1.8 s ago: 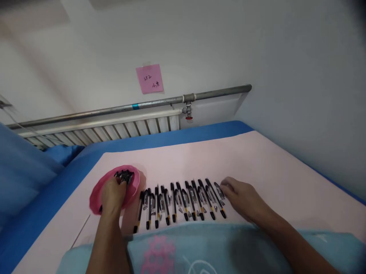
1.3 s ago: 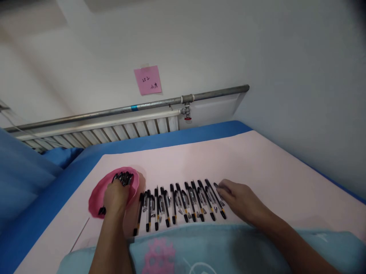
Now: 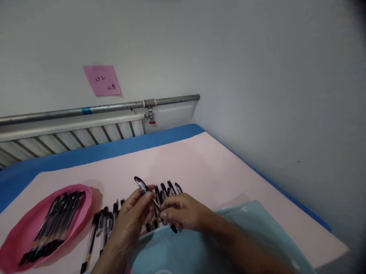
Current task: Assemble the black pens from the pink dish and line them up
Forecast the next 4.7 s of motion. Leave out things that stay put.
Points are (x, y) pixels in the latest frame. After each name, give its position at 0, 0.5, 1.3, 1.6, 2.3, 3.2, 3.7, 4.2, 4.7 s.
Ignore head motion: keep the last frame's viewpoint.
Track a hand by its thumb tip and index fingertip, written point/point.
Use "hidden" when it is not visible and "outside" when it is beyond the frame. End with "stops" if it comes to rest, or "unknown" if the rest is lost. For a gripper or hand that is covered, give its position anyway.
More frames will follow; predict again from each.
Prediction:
black pen with clear barrel: (156, 204) (162, 208) (154, 214) (153, 213) (153, 206) (157, 207) (177, 186) (183, 194) (178, 191)
thin black ink refill: hidden hidden hidden hidden hidden (143, 189) (119, 189) (133, 193) (169, 211)
clear and black pen cap: (141, 184) (120, 194) (124, 198) (123, 198) (124, 196) (113, 199) (96, 198) (113, 196) (142, 201)
left hand: (151, 192)/(153, 187) (127, 188)/(126, 183) (138, 188)/(140, 186) (137, 189)/(139, 185) (137, 188)/(139, 185) (123, 186)/(122, 183) (111, 183)/(111, 184) (126, 185)/(126, 187) (155, 194)/(152, 196)
right hand: (162, 215)/(161, 218) (165, 212)/(165, 216) (160, 211)/(156, 223) (160, 207)/(158, 213) (159, 206)/(159, 206) (163, 204)/(164, 208) (182, 188)/(179, 191) (184, 187)/(182, 190) (175, 196)/(172, 198)

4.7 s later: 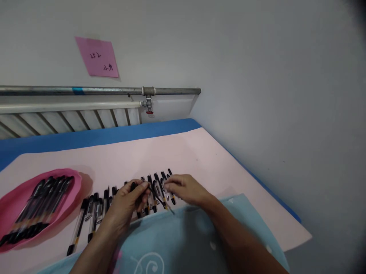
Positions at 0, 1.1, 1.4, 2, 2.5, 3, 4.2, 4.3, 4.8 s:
thin black ink refill: (161, 199) (177, 182) (177, 181) (177, 181) (177, 181) hidden hidden hidden hidden
clear and black pen cap: (135, 188) (142, 196) (145, 197) (139, 194) (141, 196) (150, 194) (174, 177) (174, 177) hidden
small silver pen tip: hidden hidden hidden (185, 181) (181, 189) (181, 189) (181, 189) (181, 189) hidden
left hand: (148, 182)/(145, 185) (150, 184)/(155, 182) (150, 184)/(155, 181) (149, 182)/(153, 182) (150, 183)/(154, 183) (156, 183)/(160, 177) (69, 194)/(61, 194) unknown
right hand: (168, 185)/(165, 188) (174, 175)/(170, 177) (156, 197)/(151, 198) (187, 181)/(186, 185) (186, 182)/(184, 188) (157, 195)/(152, 194) (175, 173)/(175, 177) (175, 173)/(175, 179) (164, 181)/(160, 185)

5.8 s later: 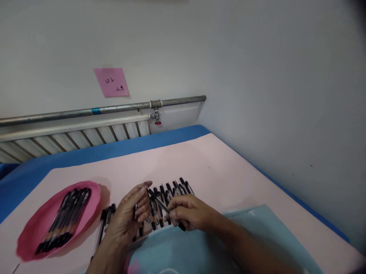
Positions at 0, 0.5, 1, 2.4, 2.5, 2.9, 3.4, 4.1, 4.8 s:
black pen with clear barrel: (166, 209) (163, 212) (163, 211) (163, 205) (164, 205) (166, 202) (197, 182) (195, 192) (195, 191)
thin black ink refill: hidden hidden hidden hidden (144, 193) (132, 191) (135, 195) (160, 208) (198, 184)
clear and black pen cap: (136, 211) (137, 209) (135, 210) (136, 209) (128, 206) (113, 199) (120, 202) (140, 208) (141, 208)
left hand: (146, 188)/(148, 186) (147, 188)/(149, 187) (145, 188)/(147, 186) (142, 186)/(143, 185) (137, 184)/(138, 184) (116, 182)/(116, 185) (123, 184)/(122, 186) (148, 187)/(147, 192) (149, 188)/(148, 188)
right hand: (171, 213)/(170, 216) (167, 221)/(167, 217) (167, 213)/(164, 220) (166, 213)/(170, 216) (166, 213)/(170, 214) (170, 207)/(174, 211) (199, 183)/(199, 186) (192, 187)/(190, 194) (198, 188)/(196, 188)

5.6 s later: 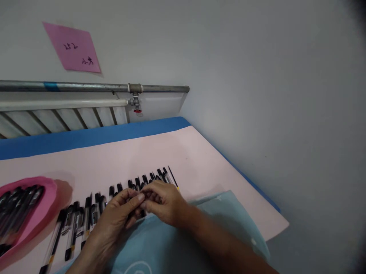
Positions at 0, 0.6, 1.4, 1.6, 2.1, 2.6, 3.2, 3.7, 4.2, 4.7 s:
clear and black pen cap: (121, 209) (130, 213) (128, 213) (128, 209) (138, 203) (173, 168) (171, 173) stops
small silver pen tip: (143, 198) (176, 177) (175, 178) hidden hidden hidden hidden hidden hidden hidden
left hand: (145, 194)/(140, 198) (145, 192)/(143, 195) (140, 191)/(142, 192) (137, 192)/(138, 185) (140, 193)/(142, 183) (125, 183)/(129, 179) (104, 181)/(108, 177) (36, 188)/(41, 184) (0, 211)/(0, 213) (11, 206)/(12, 214)
right hand: (144, 205)/(140, 198) (179, 175)/(175, 176) (179, 174)/(173, 175) (170, 176)/(166, 177) (134, 212)/(132, 200) (173, 169)/(171, 170) (173, 171)/(170, 171) (172, 166)/(170, 168) (169, 170)/(168, 171) (168, 171)/(167, 174)

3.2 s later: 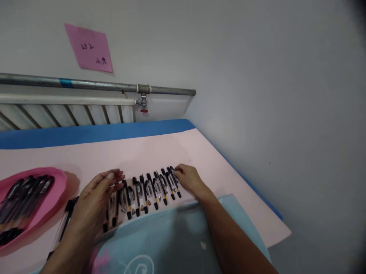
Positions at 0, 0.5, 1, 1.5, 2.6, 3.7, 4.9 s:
black pen with clear barrel: hidden hidden hidden hidden (139, 183) (141, 209) (140, 199)
left hand: (112, 175)/(115, 172) (48, 177)/(52, 174) (12, 196)/(11, 198) (22, 192)/(22, 200) (138, 183)/(138, 179) (127, 181)/(131, 179) (120, 177)/(123, 174)
right hand: (176, 172)/(172, 171) (176, 167)/(174, 168) (172, 169)/(171, 171) (172, 171)/(170, 174) (142, 201)/(138, 203) (139, 218)/(142, 225) (140, 206)/(142, 206)

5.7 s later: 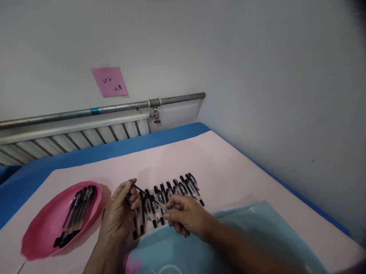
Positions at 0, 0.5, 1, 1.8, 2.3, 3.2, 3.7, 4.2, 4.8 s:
black pen with clear barrel: (165, 209) (178, 197) (204, 180) (202, 185) stops
thin black ink refill: (142, 191) (133, 188) (142, 195) (172, 209) (203, 180) stops
clear and black pen cap: (128, 200) (112, 197) (124, 200) (150, 211) (142, 205) (155, 207) (162, 208) (159, 215) (169, 207)
small silver pen tip: hidden hidden hidden hidden hidden (177, 198) (188, 188) (209, 191) (210, 192)
left hand: (133, 183)/(135, 181) (116, 181)/(115, 181) (128, 185)/(127, 183) (156, 190)/(153, 189) (150, 188)/(148, 186) (172, 203)/(174, 198) (175, 206)/(173, 194) (167, 200)/(167, 192) (172, 200)/(171, 190)
right hand: (165, 213)/(168, 212) (181, 193)/(181, 201) (206, 180)/(204, 182) (185, 206)/(180, 206) (206, 185)/(201, 186) (180, 196)/(176, 202) (189, 188)/(189, 189) (212, 187)/(211, 191) (177, 214)/(172, 211)

